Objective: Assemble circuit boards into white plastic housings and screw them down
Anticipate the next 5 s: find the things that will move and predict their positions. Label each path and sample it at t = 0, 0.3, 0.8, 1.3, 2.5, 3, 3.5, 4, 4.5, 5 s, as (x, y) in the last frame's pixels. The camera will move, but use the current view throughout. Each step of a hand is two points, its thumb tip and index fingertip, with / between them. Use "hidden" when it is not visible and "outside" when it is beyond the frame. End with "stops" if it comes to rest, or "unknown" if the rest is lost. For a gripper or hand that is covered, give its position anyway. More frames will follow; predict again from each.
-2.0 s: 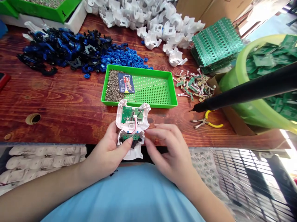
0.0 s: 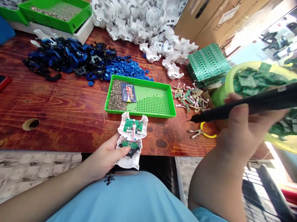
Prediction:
black electric screwdriver: (255, 105) (243, 103) (175, 37) (173, 40) (198, 101) (197, 104) (195, 105) (196, 106) (190, 106) (181, 105)
right hand: (236, 106)/(266, 91) (234, 97)/(240, 89) (156, 52)/(158, 57) (154, 55)/(157, 61) (192, 93)/(182, 91) (190, 93)/(184, 92) (191, 98)/(183, 94) (191, 100)/(183, 95) (175, 105)/(176, 96) (159, 109)/(161, 104)

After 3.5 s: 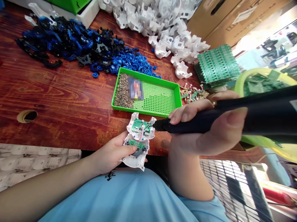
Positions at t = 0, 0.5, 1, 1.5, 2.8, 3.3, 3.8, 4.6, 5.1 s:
black electric screwdriver: (244, 115) (243, 116) (238, 116) (220, 113) (228, 45) hidden hidden hidden (262, 53)
left hand: (142, 146)/(143, 137) (143, 146)/(144, 138) (140, 144)/(143, 131) (140, 145)/(143, 132) (144, 149)/(141, 132) (142, 151)/(144, 131) (142, 152)/(143, 129) (142, 154)/(143, 130) (145, 154)/(145, 139)
right hand: (237, 105)/(218, 99) (235, 107)/(218, 100) (213, 112)/(210, 100) (188, 113)/(187, 107) (195, 53)/(196, 58) unknown

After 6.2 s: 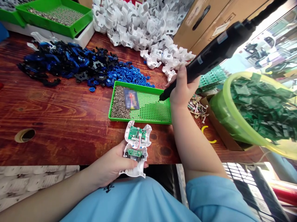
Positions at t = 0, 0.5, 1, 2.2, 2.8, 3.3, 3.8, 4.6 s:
black electric screwdriver: (207, 59) (213, 62) hidden (233, 126) (191, 55) (189, 59) hidden (180, 118)
left hand: (143, 165)/(144, 147) (142, 168)/(143, 148) (141, 167)/(145, 145) (144, 165)/(144, 149) (143, 160)/(144, 143) (143, 158)/(144, 147) (145, 160)/(143, 143) (143, 161)/(143, 144)
right hand: (184, 67)/(184, 69) (194, 63)/(191, 68) unknown

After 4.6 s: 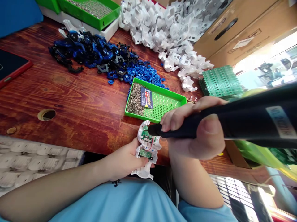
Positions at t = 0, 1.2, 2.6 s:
black electric screwdriver: (234, 120) (225, 64) hidden
left hand: (154, 159)/(153, 143) (151, 167)/(157, 145) (152, 166)/(155, 139)
right hand: (206, 115)/(199, 114) (198, 68)/(199, 70) unknown

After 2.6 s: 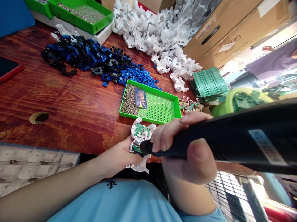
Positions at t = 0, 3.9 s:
white plastic housing with green circuit boards: (141, 144) (165, 156)
left hand: (147, 162)/(150, 138) (176, 158)/(173, 150)

